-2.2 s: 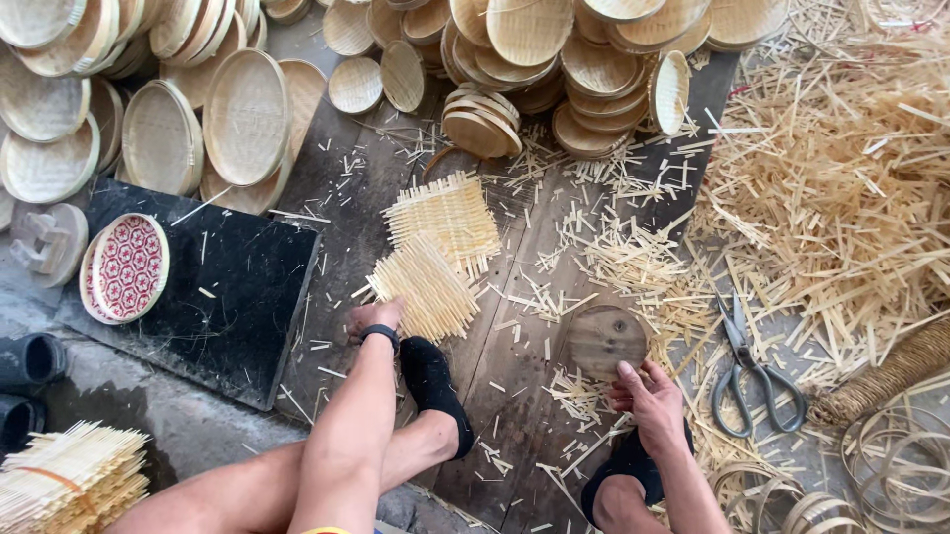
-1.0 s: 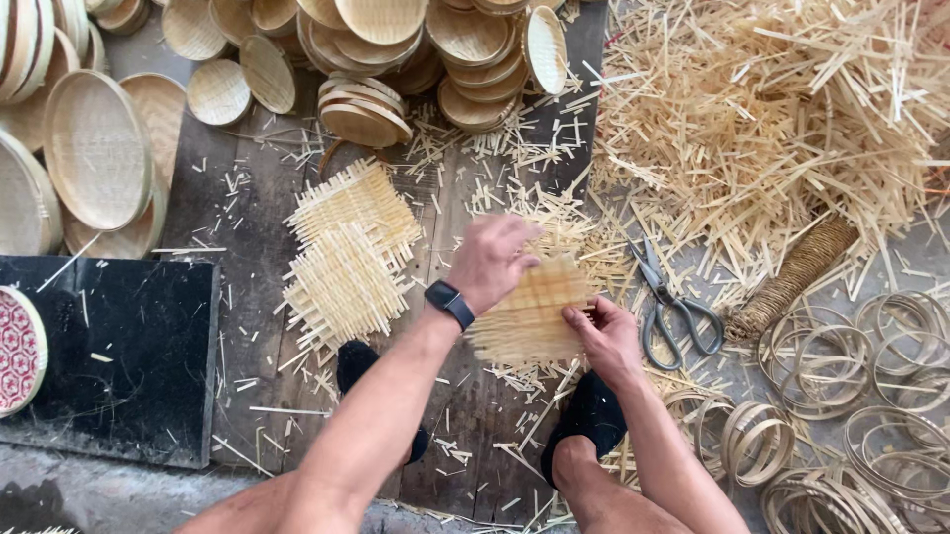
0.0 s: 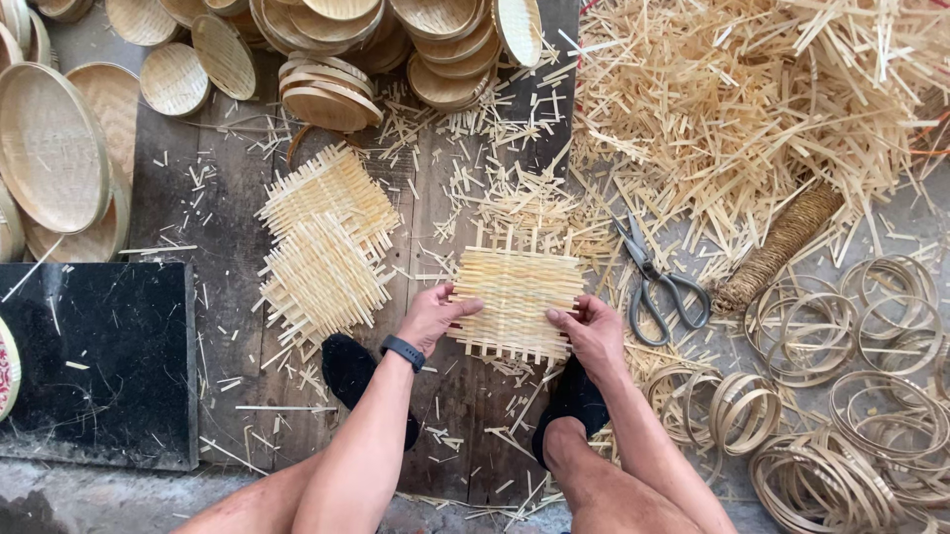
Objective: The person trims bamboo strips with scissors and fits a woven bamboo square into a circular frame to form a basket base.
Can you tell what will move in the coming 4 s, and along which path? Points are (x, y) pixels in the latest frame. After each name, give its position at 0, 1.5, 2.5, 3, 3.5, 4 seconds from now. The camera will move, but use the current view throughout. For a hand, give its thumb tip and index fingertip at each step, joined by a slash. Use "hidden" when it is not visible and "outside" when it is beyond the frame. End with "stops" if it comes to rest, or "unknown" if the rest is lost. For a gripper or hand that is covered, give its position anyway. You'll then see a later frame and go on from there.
woven bamboo square (first, formed into a small basket): (515, 301) (512, 296) (528, 269) stops
thin bamboo ring (first): hidden hidden (775, 445) (656, 443) (586, 475) (538, 311)
left hand: (475, 303)/(462, 288) (465, 300)/(462, 288) (502, 272)/(496, 257) (611, 320)/(643, 308) (529, 278)/(531, 387) (433, 254)/(480, 275)
right hand: (551, 312)/(558, 301) (551, 307)/(557, 293) (771, 406)/(775, 406) (658, 403)/(670, 369) (543, 389)/(557, 378) (685, 275)/(609, 284)

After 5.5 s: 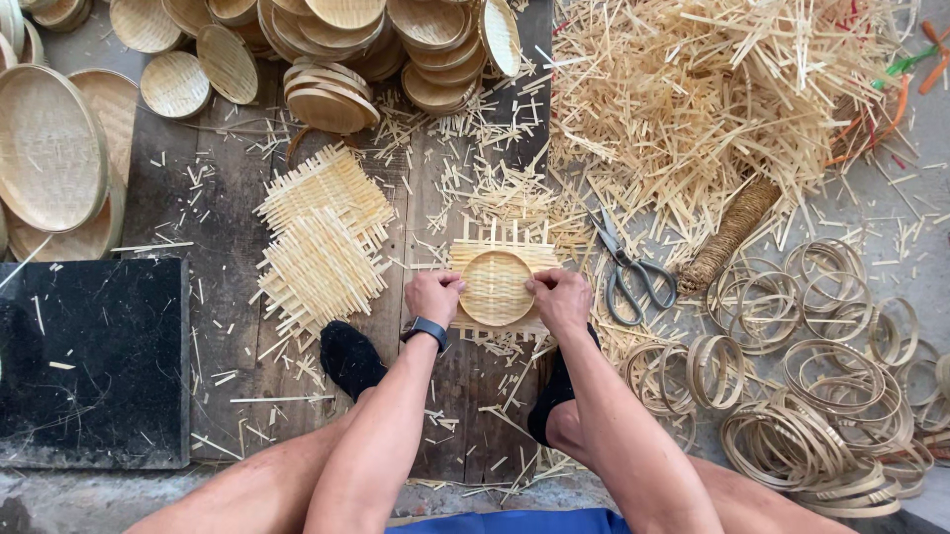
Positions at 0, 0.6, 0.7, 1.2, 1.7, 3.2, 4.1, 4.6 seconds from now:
woven bamboo square (first, formed into a small basket): (500, 283) (500, 283) (500, 283) (500, 283) (500, 283) (501, 281) (517, 278) (536, 255)
round wooden mold with block handle: hidden hidden hidden hidden hidden hidden (499, 278) (525, 258)
thin bamboo ring (first): (497, 288) (493, 283) (494, 283) (495, 282) (495, 289) (500, 283) (499, 279) (525, 258)
left hand: (462, 282)/(455, 274) (458, 277)/(452, 271) (458, 276)/(453, 271) (459, 281)/(454, 274) (461, 285)/(455, 280) (499, 250)/(496, 252) (507, 311)/(512, 308) (523, 285)/(540, 256)
right hand: (531, 283)/(537, 278) (528, 277)/(533, 272) (528, 276)/(533, 272) (527, 278)/(534, 272) (524, 279)/(534, 278) (526, 262)/(530, 279) (672, 282)/(679, 286) (623, 312)/(623, 302)

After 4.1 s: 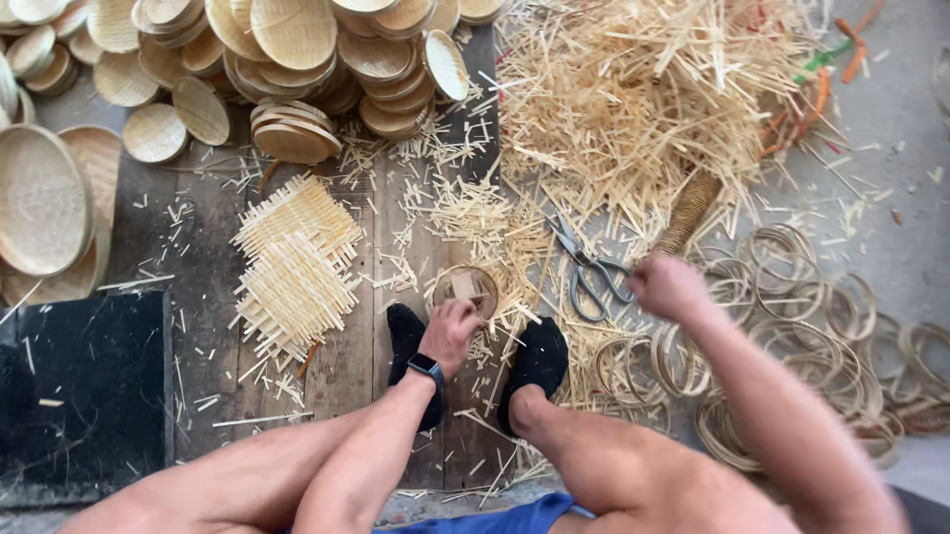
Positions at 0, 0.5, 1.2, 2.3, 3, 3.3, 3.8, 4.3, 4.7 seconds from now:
woven bamboo square (first, formed into a small basket): (478, 292) (490, 270) (477, 260) (484, 271) (474, 269) (475, 269) (481, 275) stops
round wooden mold with block handle: (465, 294) (484, 273) (474, 272) (483, 277) (472, 275) (475, 276) (482, 282) stops
thin bamboo ring (first): (465, 295) (484, 273) (474, 270) (483, 276) (472, 274) (475, 275) (482, 281) stops
large metal scissors: (586, 268) (585, 276) (531, 294) (555, 280) (533, 275) (535, 277) (528, 274) (527, 273) (536, 273)
left hand: (476, 325)/(479, 321) (487, 299)/(496, 268) (490, 284)/(461, 265) (473, 293)/(487, 261) (484, 296)/(482, 262) (473, 298)/(488, 269) (487, 298)/(474, 266) (474, 304)/(487, 276) (491, 303)/(495, 274)
right hand: (629, 281)/(638, 284) (599, 317)/(600, 308) (536, 314)/(566, 309) (573, 286)/(590, 283) (561, 285)/(574, 282) (553, 294)/(574, 279) (543, 295)/(566, 275) (542, 298)/(568, 277) (547, 292)/(574, 274)

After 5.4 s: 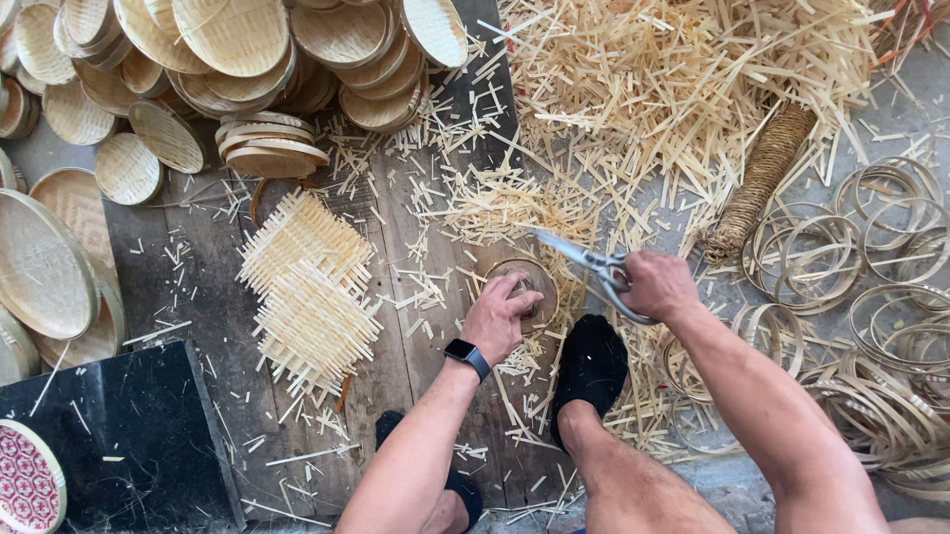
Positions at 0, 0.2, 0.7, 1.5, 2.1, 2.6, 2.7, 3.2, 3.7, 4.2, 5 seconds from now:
woven bamboo square (first, formed into a small basket): (521, 294) (521, 294) (523, 307) (522, 310) (514, 304) (510, 299) (499, 298) (521, 306) (520, 306) (508, 314) (462, 270)
round wooden mold with block handle: (521, 294) (522, 294) (523, 308) (523, 309) (514, 303) (510, 301) (499, 299) (523, 319) (517, 320) (509, 322) (538, 323)
thin bamboo ring (first): (521, 294) (521, 294) (523, 305) (522, 310) (514, 304) (510, 299) (499, 298) (521, 306) (520, 306) (508, 314) (462, 270)
large metal scissors: (597, 264) (629, 247) stops
left hand: (515, 314)/(539, 295) (530, 311)/(523, 268) (507, 291)/(497, 273) (497, 291)/(493, 288) (496, 319)/(497, 312) (491, 309)/(487, 301) (481, 306)/(469, 289) (511, 287)/(505, 276) (507, 287)/(498, 278) (479, 299)/(491, 292) (413, 242)/(425, 247)
right hand: (616, 281)/(635, 279) (633, 280)/(669, 260) (551, 286)/(552, 286) (549, 281)/(551, 283) (545, 297)/(550, 300) (537, 304)/(549, 306) (537, 299)/(556, 286) (505, 338)/(528, 308) (499, 336)/(522, 307) (526, 324)/(528, 314) (560, 312)/(549, 315)

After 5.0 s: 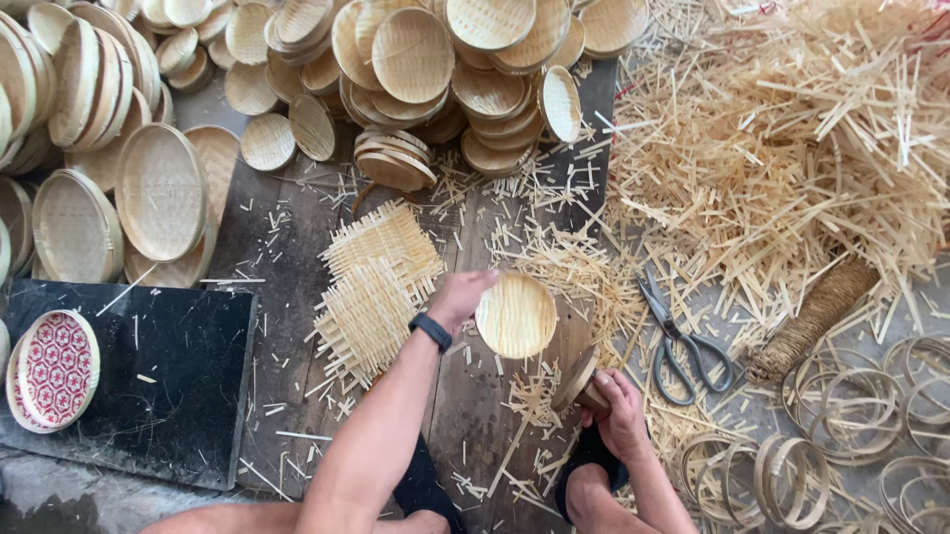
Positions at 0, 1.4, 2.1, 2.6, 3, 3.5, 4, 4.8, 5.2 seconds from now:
woven bamboo square (first, formed into a small basket): (515, 314) (404, 163) stops
round wooden mold with block handle: (580, 380) (542, 343) (542, 342) (545, 342) hidden hidden hidden hidden hidden
thin bamboo ring (first): (515, 314) (404, 163) stops
woven bamboo square (second): (365, 319) (371, 310) (376, 297) (467, 313) (539, 340) (540, 340) (541, 338) (539, 337) (545, 330)
left hand: (493, 271)/(497, 279) (368, 322)/(346, 332) (356, 329)/(336, 319) (414, 303)/(421, 278) (514, 305)/(480, 253) (507, 341)/(503, 325) (509, 343)/(505, 329) (511, 344)/(488, 313) (538, 374)/(554, 348)
right hand: (603, 377)/(590, 377) (565, 354)/(561, 354) (566, 353)/(561, 353) (594, 346)/(609, 314) (575, 351)/(579, 347) (578, 352)/(586, 345) (579, 351)/(588, 344) stops

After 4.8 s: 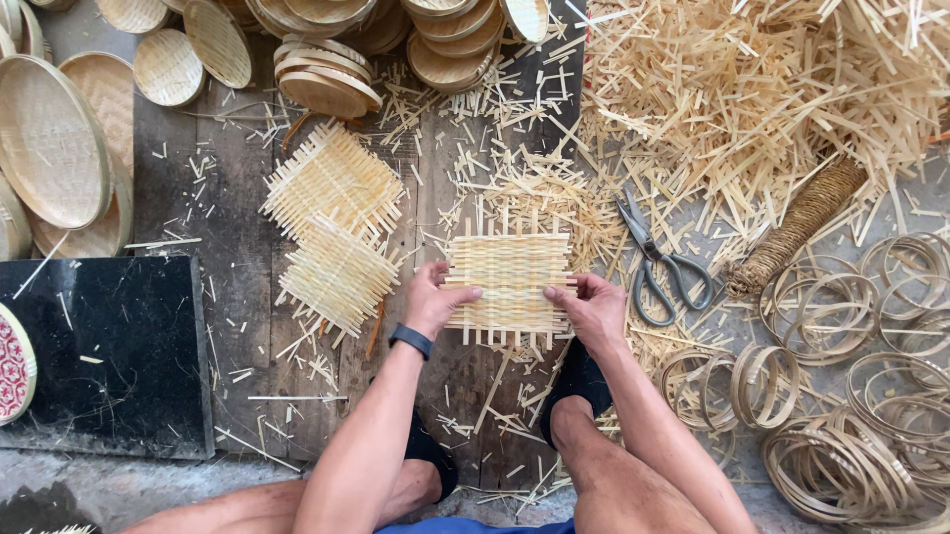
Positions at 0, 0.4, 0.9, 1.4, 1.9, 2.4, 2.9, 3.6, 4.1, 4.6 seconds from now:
woven bamboo square (second): (508, 282) (514, 274) (529, 275) (517, 278) stops
thin bamboo ring (second): hidden hidden (842, 311) (847, 322) (658, 364) (587, 515) outside (517, 354) (507, 344) (510, 290)
left hand: (478, 291)/(450, 260) (509, 319)/(524, 290) (513, 320)/(528, 288) (533, 296)/(537, 254) (597, 273)/(610, 270) (519, 270)/(555, 365) (471, 279)/(500, 379) (430, 222)/(441, 255) (484, 244)/(468, 264) (468, 225)/(471, 237)
right hand: (547, 289)/(558, 281) (550, 284)/(560, 277) (703, 282)/(705, 281) (799, 341)/(795, 341) (650, 418)/(662, 381) (555, 392)/(531, 381) (521, 400)/(519, 375) (637, 256)/(581, 270) (571, 256)/(590, 312) (565, 272)/(561, 265)

